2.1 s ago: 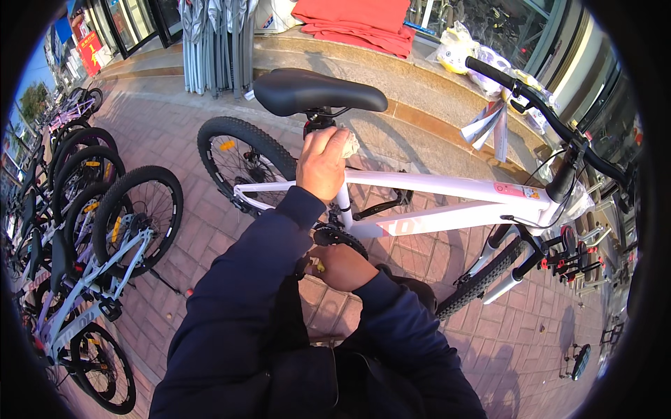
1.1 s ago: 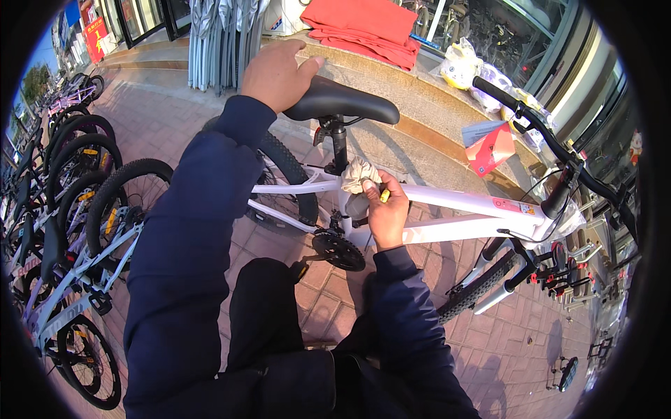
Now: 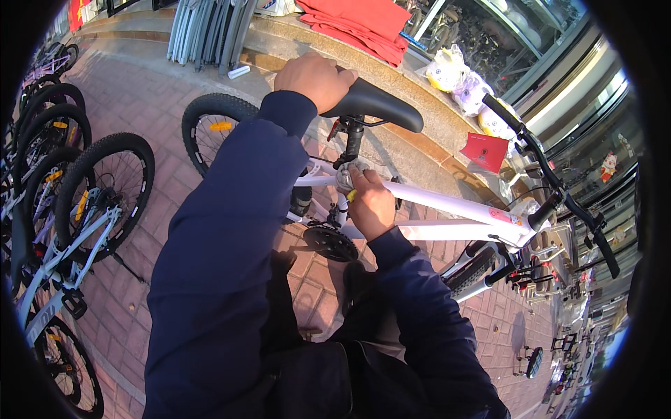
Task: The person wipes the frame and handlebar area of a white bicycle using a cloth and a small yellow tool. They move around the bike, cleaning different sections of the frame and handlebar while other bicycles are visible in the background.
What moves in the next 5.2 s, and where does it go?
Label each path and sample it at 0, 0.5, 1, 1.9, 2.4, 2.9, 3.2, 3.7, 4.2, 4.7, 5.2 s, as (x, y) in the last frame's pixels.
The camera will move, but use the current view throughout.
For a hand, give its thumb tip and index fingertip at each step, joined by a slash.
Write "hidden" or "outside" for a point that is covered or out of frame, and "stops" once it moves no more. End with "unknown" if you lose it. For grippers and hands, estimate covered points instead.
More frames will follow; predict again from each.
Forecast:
grey cleaning cloth: (351, 175) (324, 170) (358, 165) (480, 219) (395, 197) (336, 235) (466, 209) (529, 225) (440, 204) (378, 216) (346, 238)
yellow-handled hex tool: (351, 195) (362, 188) (374, 180) (482, 240) (391, 221) (353, 249) (469, 239) (516, 250) (430, 235) (391, 242) (357, 248)
left hand: (348, 72)/(332, 73) (341, 83)/(326, 75) (335, 80)/(314, 66) (308, 78)/(325, 68) (320, 78)/(330, 70) (311, 75)/(325, 65) (304, 70)/(310, 63) (298, 74)/(312, 66) (302, 71)/(312, 60) (317, 71)/(312, 55) (337, 187)/(329, 188)
right hand: (350, 189)/(350, 166) (332, 188)/(322, 171) (353, 176)/(353, 170) (489, 237)/(487, 221) (400, 219)/(401, 196) (356, 248)/(348, 225) (476, 234)/(481, 214) (518, 248)/(534, 230) (438, 230)/(443, 211) (374, 232)/(378, 230) (356, 248)/(356, 235)

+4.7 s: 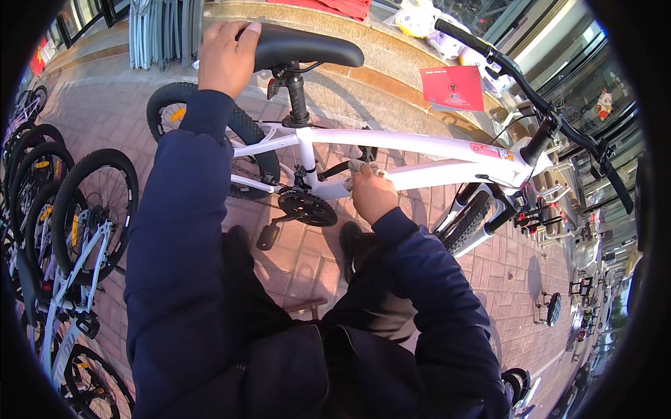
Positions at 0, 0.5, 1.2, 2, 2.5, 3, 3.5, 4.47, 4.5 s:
grey cleaning cloth: (360, 170) (329, 198) (310, 190) (360, 164) (305, 182) (332, 203) (303, 203) (347, 201) (351, 209)
yellow-handled hex tool: (375, 195) (342, 207) (326, 195) (377, 178) (326, 183) (364, 191) (325, 210) (297, 182) (292, 178)
black bicycle pedal with crank: (268, 236) (267, 235) (266, 235) (349, 235) (297, 207) (280, 203) (247, 201) stops
left hand: (252, 32)/(246, 19) (303, 145)/(296, 148) (285, 229)/(268, 223) (339, 244)/(338, 241) (292, 215)/(295, 210) (275, 206)/(267, 200) (322, 221)/(307, 184) (292, 195)/(297, 182) (286, 185)/(290, 174)
right hand: (358, 186)/(361, 184) (341, 206)/(339, 193) (315, 196)/(324, 189) (361, 176)/(375, 171) (308, 186)/(312, 194) (346, 196)/(342, 188) (307, 200)/(301, 209) (343, 207)/(344, 185) (349, 210)/(351, 187)

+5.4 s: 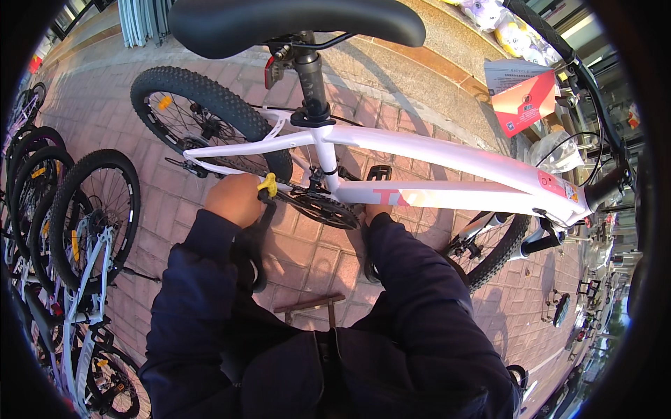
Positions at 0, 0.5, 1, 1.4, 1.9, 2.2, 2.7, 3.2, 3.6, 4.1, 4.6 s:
grey cleaning cloth: hidden hidden (342, 195) (337, 189) (342, 187) (348, 186) (337, 181) (333, 178) (340, 197) (346, 211) (310, 192)
yellow-handled hex tool: (267, 185) (272, 173) (266, 153) (262, 153) (284, 157) (282, 159) (284, 160) (287, 162) (282, 142) (284, 138) (261, 135)
left hand: (258, 204)/(253, 195) (258, 182)/(255, 179) (267, 165)/(253, 165) (265, 166)/(252, 165) (286, 169)/(274, 168) (286, 170)/(272, 173) (288, 171)/(273, 174) (291, 171)/(276, 174) (277, 153)/(273, 154) (285, 161)/(278, 152) (262, 150)/(258, 131)
right hand: (362, 201)/(369, 199) (360, 235)/(364, 226) (347, 207)/(348, 194) (350, 191)/(347, 182) (345, 187)/(342, 180) (349, 171)/(352, 162) (342, 166)/(347, 151) (340, 162)/(342, 153) (347, 188)/(352, 170) (351, 206)/(349, 187) (321, 201)/(317, 192)

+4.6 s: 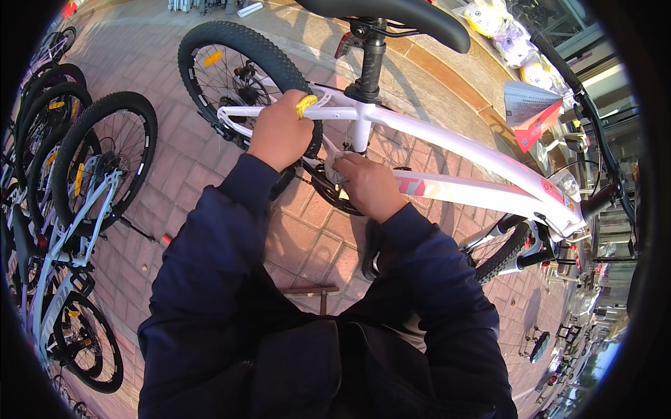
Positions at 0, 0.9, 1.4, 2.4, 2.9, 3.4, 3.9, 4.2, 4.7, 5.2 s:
grey cleaning cloth: (335, 170) (313, 179) (295, 177) (328, 259) (349, 223) (327, 195) (326, 180) (332, 173) (337, 180) (329, 175)
yellow-handled hex tool: (305, 105) (297, 94) (288, 93) (315, 135) (298, 140) (310, 156) hidden hidden hidden hidden
left hand: (304, 117)/(303, 101) (297, 106)/(294, 91) (288, 104)/(285, 89) (312, 146)/(303, 143) (297, 151)/(292, 150) (307, 165)/(302, 161) (304, 167)/(301, 162) (316, 170)/(315, 163) (325, 182)/(323, 173) (323, 183)/(314, 173)
right hand: (344, 180)/(342, 171) (322, 186)/(324, 181) (304, 185)/(303, 179) (336, 244)/(344, 242) (360, 214)/(366, 215) (340, 194)/(348, 184) (341, 182)/(345, 168) (342, 183)/(346, 170) (341, 183)/(346, 176) (336, 185)/(341, 177)

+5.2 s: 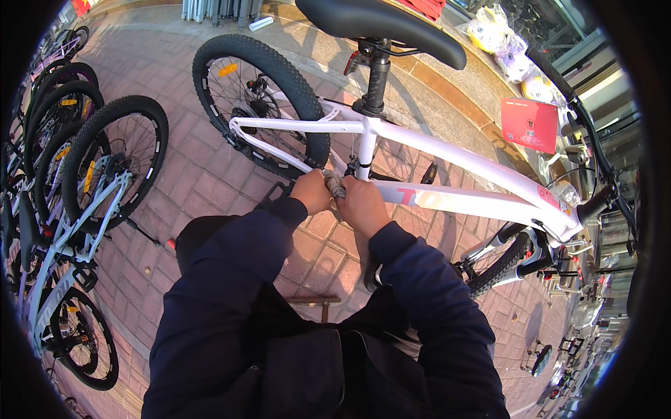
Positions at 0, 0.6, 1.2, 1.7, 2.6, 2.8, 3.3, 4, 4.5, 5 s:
grey cleaning cloth: (334, 186) (349, 192) (356, 171) (365, 169) (385, 177) (382, 177) (376, 178) (375, 178) (385, 140) (375, 136)
yellow-handled hex tool: hidden hidden (337, 151) (349, 161) (368, 177) (362, 155) (340, 148) (301, 137) (260, 109) (271, 111)
left hand: (329, 195)/(320, 185) (338, 193)/(333, 186) (341, 161)/(336, 155) (354, 198)/(353, 188) (370, 189)/(368, 185) (362, 165)/(358, 157) (380, 195)/(378, 187) (316, 150)/(320, 150) (267, 96)/(276, 91) (279, 97)/(284, 94)
right hand: (341, 196)/(347, 189) (346, 198)/(352, 192) (371, 180)/(376, 169) (393, 180)/(399, 180) (399, 177)/(405, 176) (407, 173)/(412, 173) (397, 189)/(403, 188) (383, 159)/(388, 150) (394, 136)/(405, 127) (388, 137)/(399, 126)

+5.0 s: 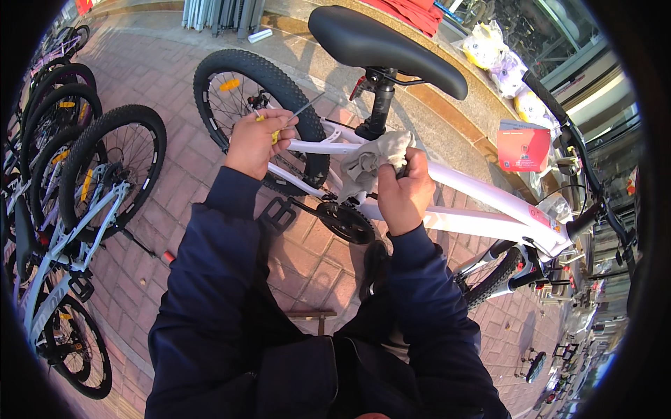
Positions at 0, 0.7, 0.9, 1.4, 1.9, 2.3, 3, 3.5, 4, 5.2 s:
grey cleaning cloth: (375, 159) (377, 110) (380, 125) (327, 139) (281, 142) (298, 150) (243, 138) (330, 164) (345, 195) (292, 160)
yellow-handled hex tool: (274, 131) (290, 135) (281, 121) (224, 107) (200, 109) (185, 117) (181, 117) (190, 118) (336, 220) (390, 174)
left hand: (283, 117)/(287, 114) (301, 121)/(305, 122) (302, 117)/(307, 119) (212, 95)/(220, 91) (182, 95)/(194, 90) (168, 104)/(178, 98) (163, 104)/(174, 98) (170, 98)/(185, 98) (340, 203)/(344, 191) (295, 137)/(289, 135)
right hand: (388, 160)/(398, 149) (377, 118)/(385, 104) (376, 138)/(380, 129) (338, 153)/(335, 147) (287, 158)/(286, 156) (308, 168)/(307, 160) (248, 154)/(249, 151) (349, 178)/(342, 169) (344, 200)/(340, 188) (369, 192)/(375, 168)

